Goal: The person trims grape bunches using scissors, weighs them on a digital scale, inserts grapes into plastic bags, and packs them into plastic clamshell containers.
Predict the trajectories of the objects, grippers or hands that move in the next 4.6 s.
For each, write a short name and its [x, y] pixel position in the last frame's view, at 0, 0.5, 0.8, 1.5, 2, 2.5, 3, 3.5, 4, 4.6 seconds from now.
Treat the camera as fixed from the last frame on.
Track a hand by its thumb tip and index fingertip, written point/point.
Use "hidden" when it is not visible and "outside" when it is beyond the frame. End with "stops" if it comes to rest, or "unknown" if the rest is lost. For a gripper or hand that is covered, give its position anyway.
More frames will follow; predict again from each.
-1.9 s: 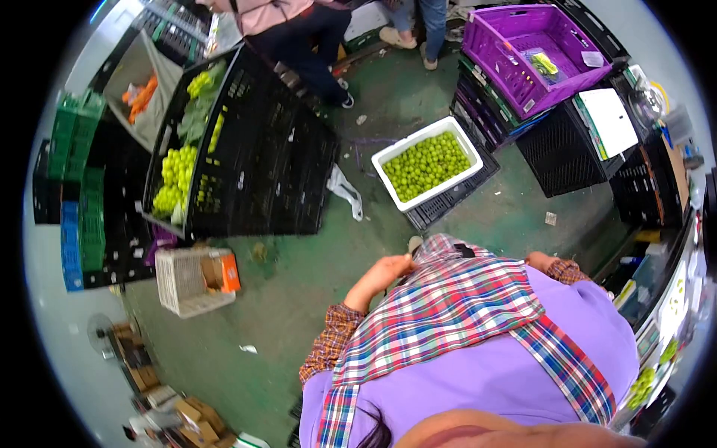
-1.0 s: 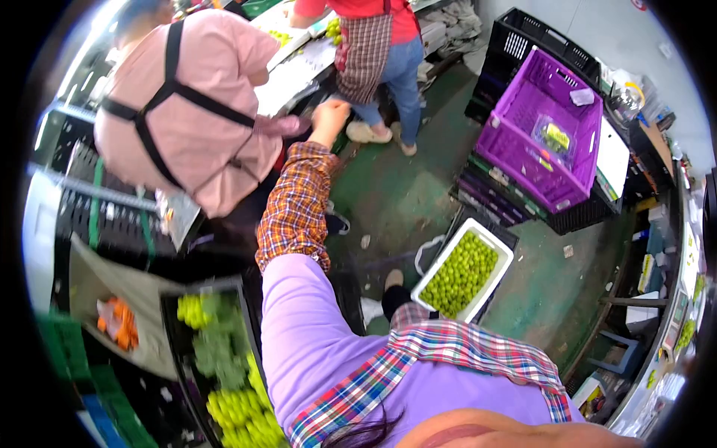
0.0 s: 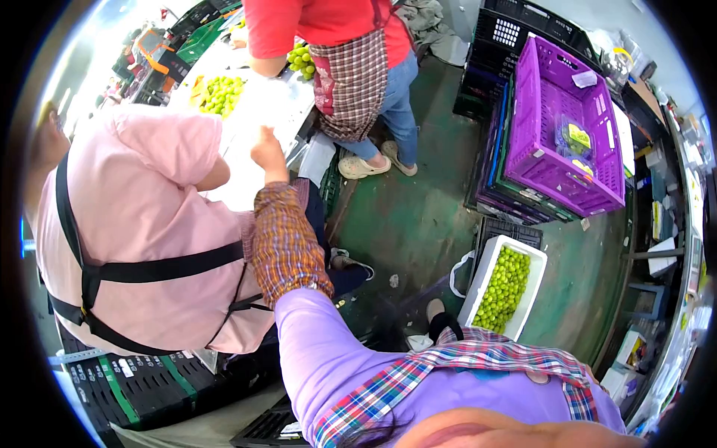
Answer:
clear plastic bag: [263, 118] [586, 288] [626, 363] [659, 338] [697, 284] [702, 255] [705, 231] hidden hidden hidden
clear plastic bag: hidden [574, 283] [612, 364] [641, 396] hidden [688, 334] stops
left hand: [271, 128]/[271, 129] [577, 334]/[583, 333] [616, 383]/[618, 384] [667, 325]/[664, 329] [703, 263]/[699, 276] unknown
right hand: [559, 349]/[560, 350] [610, 340]/[600, 326] [625, 383]/[622, 382] unknown

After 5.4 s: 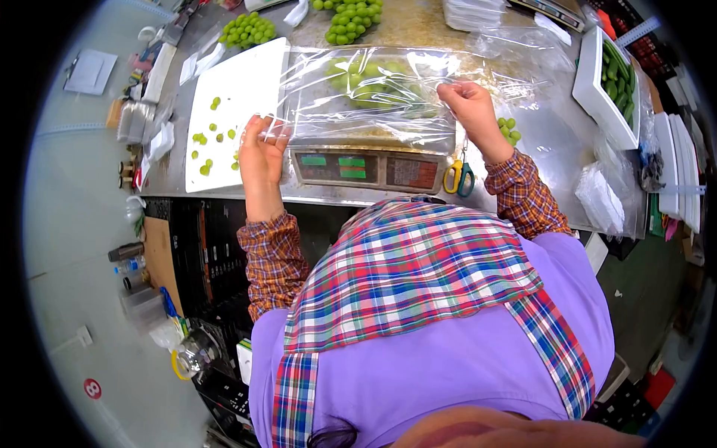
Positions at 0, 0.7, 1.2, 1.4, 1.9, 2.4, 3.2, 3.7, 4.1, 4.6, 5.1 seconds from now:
clear plastic bag: [364, 101] [362, 118] [352, 140] [347, 135] [145, 186] [263, 104] [282, 153] [312, 129] [291, 137] [291, 140] [298, 131]
large bunch of green grapes: [364, 81] [364, 81] [364, 81] [364, 81] [364, 81] [364, 81] [364, 81] [364, 81] [364, 81] [364, 81] [352, 94]
left hand: [261, 121]/[260, 115] [343, 142]/[326, 130] [257, 154]/[279, 152] [262, 170]/[270, 164] [128, 189]/[129, 205] [300, 141]/[279, 151] [239, 153]/[243, 154] [355, 164]/[343, 163] [256, 135]/[250, 142] [295, 107]/[297, 107] [312, 94]/[317, 93]
right hand: [438, 88]/[439, 97] [399, 112]/[409, 115] [435, 94]/[427, 102] [444, 96]/[437, 96] [384, 45]/[375, 38] [302, 116]/[304, 118] [320, 162]/[304, 157] [290, 119]/[283, 107] [320, 148]/[298, 138] [351, 53]/[358, 53] [335, 66]/[334, 69]

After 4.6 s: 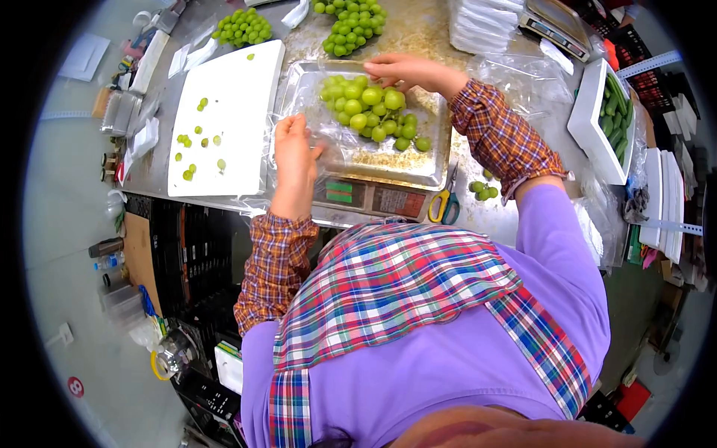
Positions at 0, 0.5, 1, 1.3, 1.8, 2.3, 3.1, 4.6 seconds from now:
clear plastic bag: [294, 151] [300, 142] [318, 109] [317, 99] [335, 103] [327, 148] [335, 125] [336, 127]
large bunch of green grapes: [361, 104] [359, 108] [375, 104] [393, 100] [415, 144] [390, 162] [388, 154] [401, 160]
left hand: [302, 116]/[302, 117] [318, 104]/[324, 104] [326, 74]/[326, 79] [297, 70]/[294, 73] [365, 130]/[363, 123] [332, 111]/[332, 110] [348, 186]/[352, 175] [359, 152]/[353, 133]
right hand: [367, 68]/[370, 67] [351, 80]/[345, 80] [386, 62]/[356, 83] [416, 65]/[378, 82] [448, 101]/[400, 113] [419, 117]/[372, 134] [422, 123]/[377, 128] [424, 118]/[371, 131]

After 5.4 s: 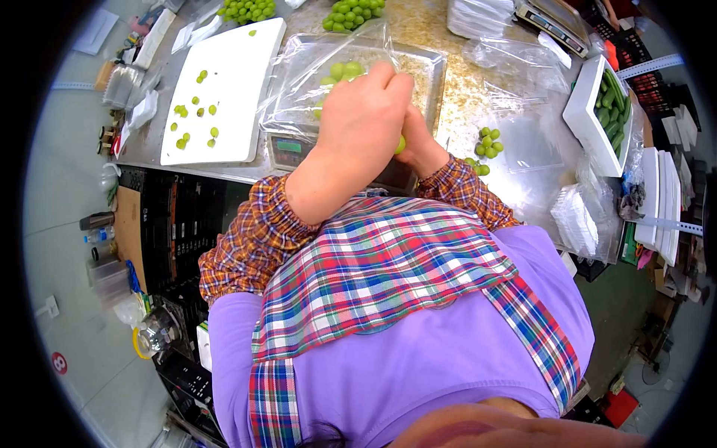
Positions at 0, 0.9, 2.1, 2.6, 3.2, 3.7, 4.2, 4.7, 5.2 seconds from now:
clear plastic bag: [330, 73] [367, 66] [374, 75] [368, 79] [345, 76] [337, 90] [352, 89] [345, 84] [339, 73]
large bunch of green grapes: [356, 95] [384, 115] [393, 88] [390, 80] [353, 77] [333, 82] [346, 81] [341, 77] [334, 73]
small sprig of green grapes: hidden hidden hidden hidden [408, 109] [408, 109] [408, 109] [413, 105] [323, 111]
left hand: [400, 100]/[406, 93] [328, 124]/[316, 118] [347, 97]/[342, 90] [397, 122]/[398, 108] [312, 85]/[307, 82] [305, 92]/[304, 89] [319, 90]/[317, 89] [327, 97]/[300, 87] [310, 105]/[306, 104]
right hand: [387, 90]/[362, 94] [413, 96]/[373, 90] [432, 76]/[397, 59] [433, 78]/[397, 62] [366, 62]/[362, 58] [361, 82]/[360, 61] [422, 102]/[417, 88] [418, 110]/[413, 96] [336, 105]/[315, 96]

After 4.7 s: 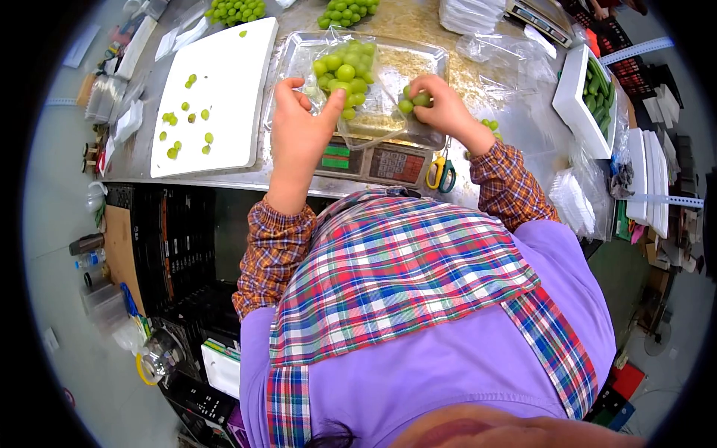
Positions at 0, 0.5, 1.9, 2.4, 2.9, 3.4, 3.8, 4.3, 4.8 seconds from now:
clear plastic bag: [350, 81] [342, 70] [333, 78] [351, 66] [371, 55] [392, 44] [407, 67] [448, 174] [458, 180]
large bunch of green grapes: [345, 74] [337, 70] [334, 81] [352, 78] [372, 75] [392, 72] [410, 97] [451, 183] [465, 187]
small sprig of green grapes: [414, 101] [338, 109] hidden hidden hidden hidden hidden hidden hidden
left hand: [332, 95]/[301, 86] [313, 105]/[308, 103] [299, 92]/[298, 94] unknown
right hand: [419, 105]/[414, 91] [352, 102]/[326, 93] [363, 67]/[364, 47] unknown

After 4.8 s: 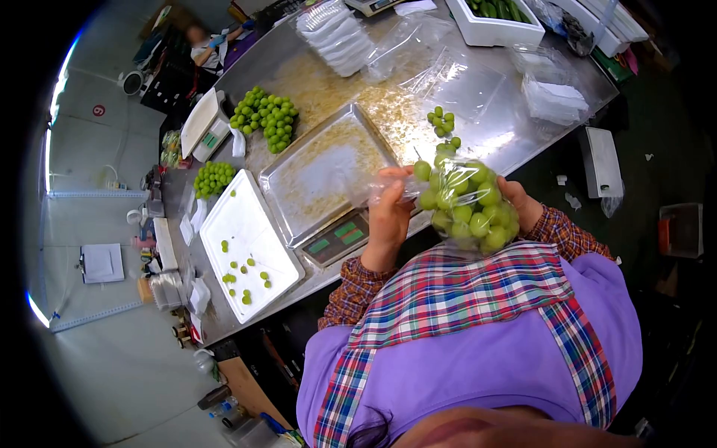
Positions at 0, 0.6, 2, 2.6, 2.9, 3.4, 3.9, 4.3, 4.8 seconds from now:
clear plastic bag: [459, 204] [515, 116] [532, 105] [539, 103] [546, 98] [550, 99] [544, 91] [541, 110] [525, 129]
large bunch of green grapes: [468, 205] [519, 118] [533, 105] [540, 104] [547, 99] [551, 100] [545, 92] [542, 110] [526, 130]
clear plastic clamshell container: [552, 95] [552, 95] [549, 89] [542, 93] [549, 90] [552, 90] [547, 85] [542, 98] [519, 115]
left hand: [400, 185]/[403, 165] [491, 126]/[477, 107] [504, 104]/[495, 102] [507, 94]/[503, 94] [510, 89]/[509, 88] [522, 95]/[507, 77] [527, 101]/[506, 69] [516, 126]/[486, 91] [465, 119]/[456, 100]
right hand: [499, 176]/[457, 180] [531, 95]/[506, 107] [567, 81]/[564, 71] [563, 97]/[561, 96] [571, 89]/[567, 85] [576, 86]/[568, 80] [584, 69]/[569, 68] [565, 73]/[545, 72] [541, 97]/[513, 90]

